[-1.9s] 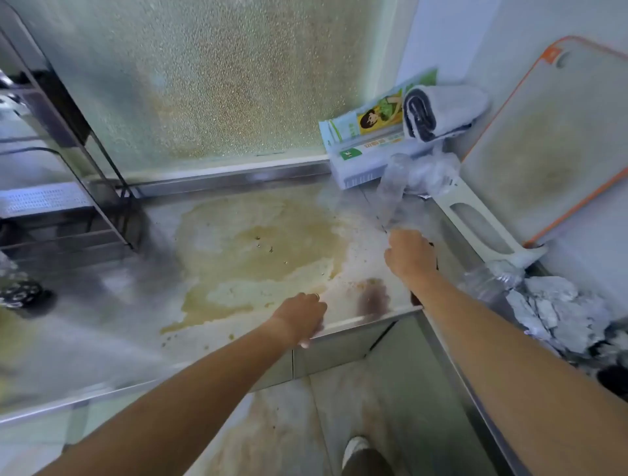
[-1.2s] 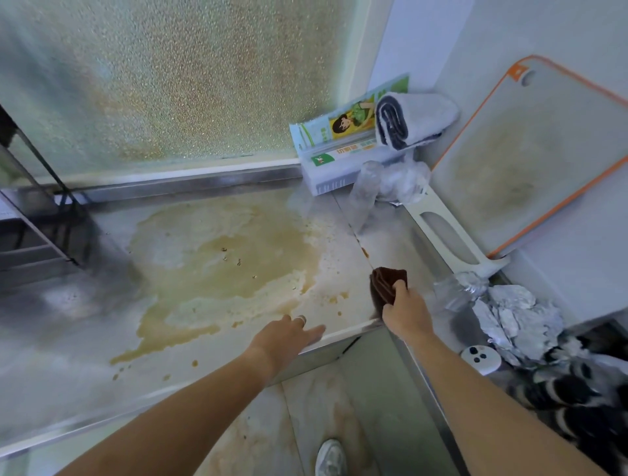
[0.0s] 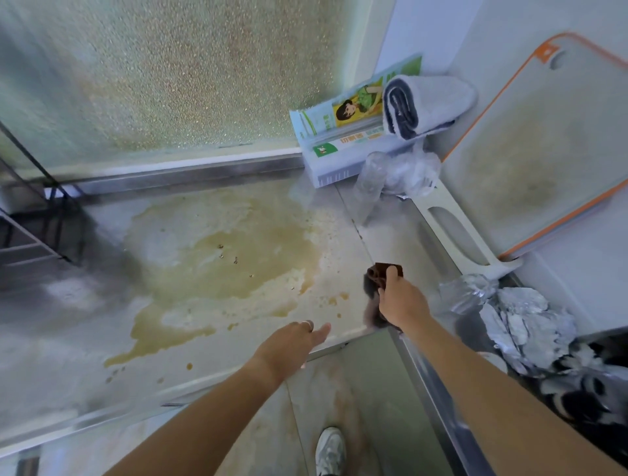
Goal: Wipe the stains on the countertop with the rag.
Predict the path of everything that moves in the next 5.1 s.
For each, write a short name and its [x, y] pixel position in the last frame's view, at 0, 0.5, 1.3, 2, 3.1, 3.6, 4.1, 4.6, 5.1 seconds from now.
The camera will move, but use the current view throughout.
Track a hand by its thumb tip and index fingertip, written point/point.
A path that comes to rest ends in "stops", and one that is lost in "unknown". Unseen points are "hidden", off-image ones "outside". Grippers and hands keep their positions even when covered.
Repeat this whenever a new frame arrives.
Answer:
dark brown rag: [383, 277] [353, 223] [374, 262] [351, 220] [362, 288] [302, 277] [326, 251] [324, 250] [269, 251]
left hand: [299, 356]/[326, 318] [303, 354]/[328, 319] [309, 355]/[331, 318] [308, 347]/[332, 318] [276, 350]/[287, 338] [273, 344]/[288, 333] [279, 342]/[287, 333] [278, 344]/[288, 335] [280, 339]/[290, 330]
right hand: [381, 289]/[391, 278] [357, 235]/[358, 220] [380, 275]/[379, 263] [357, 232]/[358, 217] [365, 299]/[372, 292] [302, 290]/[308, 286] [332, 257]/[335, 255] [331, 259]/[335, 255] [274, 261]/[278, 254]

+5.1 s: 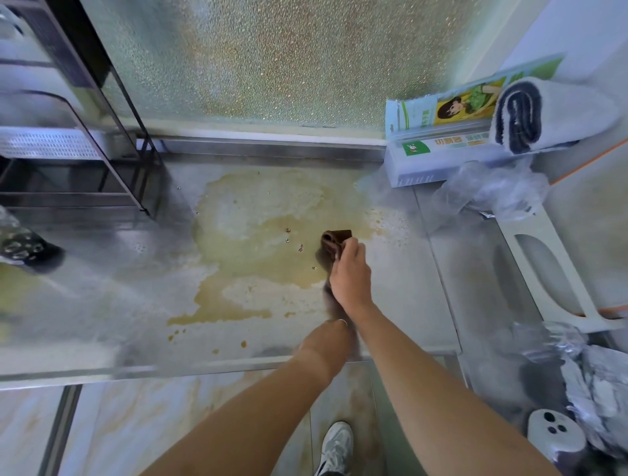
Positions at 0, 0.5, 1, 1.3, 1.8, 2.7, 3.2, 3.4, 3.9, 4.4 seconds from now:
dark brown rag: [336, 244] [338, 233] [348, 283] [326, 278] [315, 256] [373, 219] [325, 227] [318, 231] [404, 221] [350, 209]
left hand: [331, 337]/[341, 329] [330, 342]/[338, 331] [333, 339]/[344, 335] [331, 344]/[345, 336] [329, 351]/[337, 332] [336, 358]/[341, 330] [336, 350]/[338, 327] [331, 349]/[339, 324] [392, 327]/[377, 286] [387, 323]/[378, 287]
right hand: [339, 256]/[345, 250] [348, 238]/[351, 236] [352, 293]/[358, 283] [329, 280]/[336, 271] [321, 247]/[327, 244] [380, 230]/[383, 220] [333, 238]/[334, 226] [325, 235]/[326, 226] [413, 226]/[418, 217] [359, 217]/[359, 206]

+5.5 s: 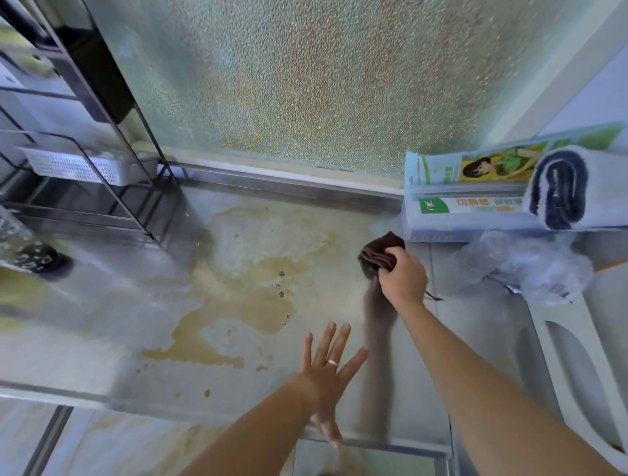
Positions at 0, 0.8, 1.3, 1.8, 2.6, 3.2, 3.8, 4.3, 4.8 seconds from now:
dark brown rag: [381, 252] [345, 269] [377, 246] [320, 229] [366, 246] [292, 266] [376, 256] [313, 200] [282, 212]
left hand: [333, 442]/[362, 343] [347, 430]/[365, 344] [372, 408]/[358, 345] [376, 398]/[360, 343] [372, 398]/[369, 331] [369, 386]/[365, 332] [372, 399]/[368, 331] [369, 401]/[369, 334] [364, 393]/[362, 335]
right hand: [385, 267]/[387, 249] [362, 258]/[363, 252] [374, 263]/[387, 241] [336, 244]/[329, 222] [381, 258]/[371, 236] [306, 278]/[296, 258] [383, 265]/[388, 258] [317, 208]/[319, 199] [290, 214]/[285, 207]

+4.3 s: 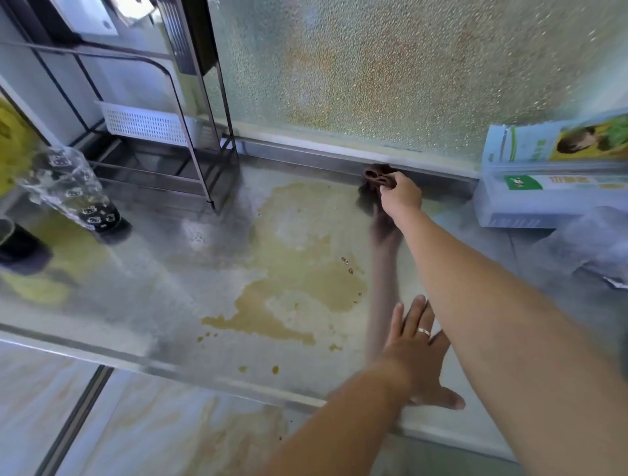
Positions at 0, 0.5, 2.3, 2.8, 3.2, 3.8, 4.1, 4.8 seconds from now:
dark brown rag: [380, 180] [348, 190] [322, 274] [358, 278] [325, 279] [354, 247] [347, 245] [279, 248]
left hand: [458, 400]/[450, 324] [452, 388]/[443, 323] unknown
right hand: [385, 187]/[385, 180] [357, 192]/[351, 185] [339, 274]/[329, 260] [365, 281]/[373, 267] [334, 274]/[339, 264] [361, 257]/[373, 243] [355, 256]/[367, 242] [298, 249]/[297, 237]

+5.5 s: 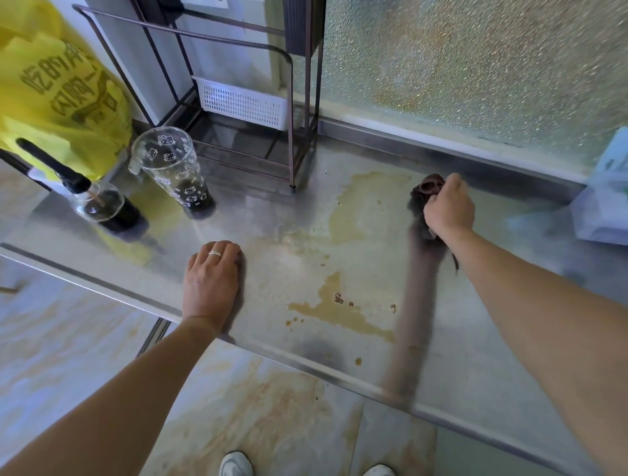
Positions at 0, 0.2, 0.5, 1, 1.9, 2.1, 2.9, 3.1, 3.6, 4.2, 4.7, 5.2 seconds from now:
dark brown rag: [428, 192] [424, 188] [386, 195] [424, 187] [370, 187] [351, 210] [364, 170] [335, 184] [363, 160] [312, 193] [316, 246] [350, 212]
right hand: [439, 196]/[450, 188] [433, 197]/[444, 187] [396, 205]/[401, 192] [444, 199]/[444, 184] [385, 195]/[376, 179] [367, 218]/[354, 202] [382, 174]/[366, 158] [343, 192]/[332, 174] [376, 168]/[365, 154] [330, 188]/[309, 188] [338, 233]/[309, 238] [369, 218]/[351, 205]

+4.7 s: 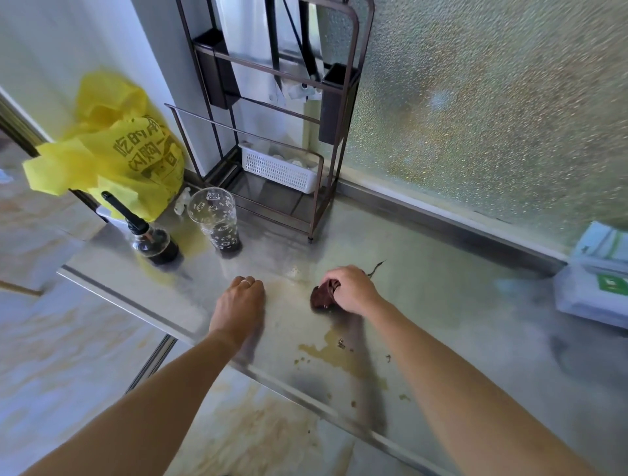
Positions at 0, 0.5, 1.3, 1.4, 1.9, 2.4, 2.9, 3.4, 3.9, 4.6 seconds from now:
dark brown rag: [326, 294] [357, 268] [267, 277] [254, 283] [278, 313] [315, 316] [348, 294] [333, 318] [352, 282] [339, 306]
left hand: [257, 296]/[257, 302] [251, 303]/[254, 304] [251, 320]/[250, 317] [255, 321]/[252, 316] [246, 322]/[244, 319] [256, 317]/[251, 315] [258, 323]/[253, 316] [280, 327]/[274, 319] [299, 309]/[298, 304] [326, 305]/[309, 295]
right hand: [346, 285]/[320, 287] [373, 275]/[359, 261] [283, 281]/[270, 266] [271, 285]/[255, 274] [299, 302]/[276, 304] [331, 301]/[306, 301] [368, 291]/[351, 281] [353, 314]/[332, 308] [358, 265]/[349, 269] [338, 264]/[336, 272]

